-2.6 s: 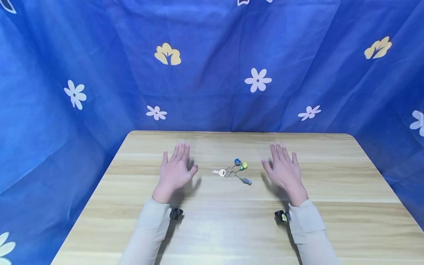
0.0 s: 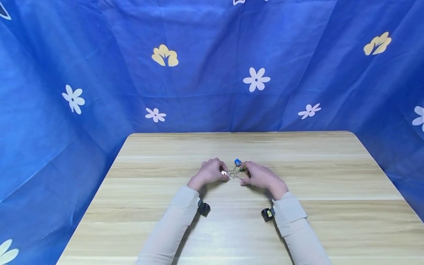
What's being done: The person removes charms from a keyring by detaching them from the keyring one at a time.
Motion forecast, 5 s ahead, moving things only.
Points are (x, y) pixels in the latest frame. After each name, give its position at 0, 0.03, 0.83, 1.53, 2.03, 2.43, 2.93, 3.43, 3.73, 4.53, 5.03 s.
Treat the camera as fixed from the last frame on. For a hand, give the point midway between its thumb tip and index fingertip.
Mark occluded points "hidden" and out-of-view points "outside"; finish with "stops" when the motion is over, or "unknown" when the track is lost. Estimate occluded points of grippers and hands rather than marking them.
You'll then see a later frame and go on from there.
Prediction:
yellow and green charm: hidden hidden (241, 168) (239, 172) (235, 178) (236, 178) (236, 181) (233, 184) (232, 184) hidden hidden

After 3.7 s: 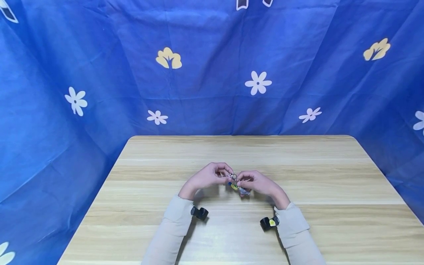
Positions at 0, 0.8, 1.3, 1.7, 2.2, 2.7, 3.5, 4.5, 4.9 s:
yellow and green charm: (235, 187) hidden hidden (252, 176) (252, 176) (252, 176) stops

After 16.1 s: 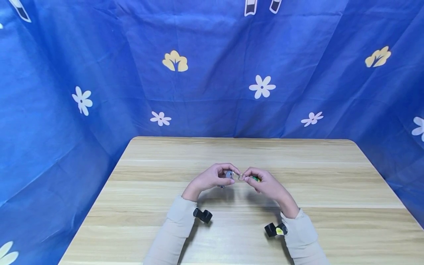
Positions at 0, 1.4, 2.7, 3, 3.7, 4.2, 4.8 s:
left hand: (226, 179) (223, 174) stops
right hand: (233, 180) (231, 183) (242, 176) (240, 171) (240, 169) (244, 168) (240, 168)

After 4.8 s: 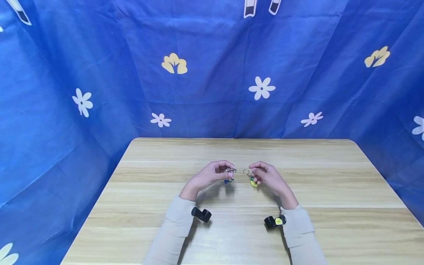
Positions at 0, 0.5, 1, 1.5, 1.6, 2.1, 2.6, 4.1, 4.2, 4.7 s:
keyring with key and blue charms: (230, 174) (231, 175) (231, 178) (234, 182) stops
left hand: (223, 174) (223, 173) (223, 177) (225, 183) (225, 182) (223, 180) (223, 177) stops
right hand: (241, 169) (236, 173) (232, 177) (229, 180) (228, 180) (228, 180) (225, 180) (225, 182) (225, 181) (226, 178)

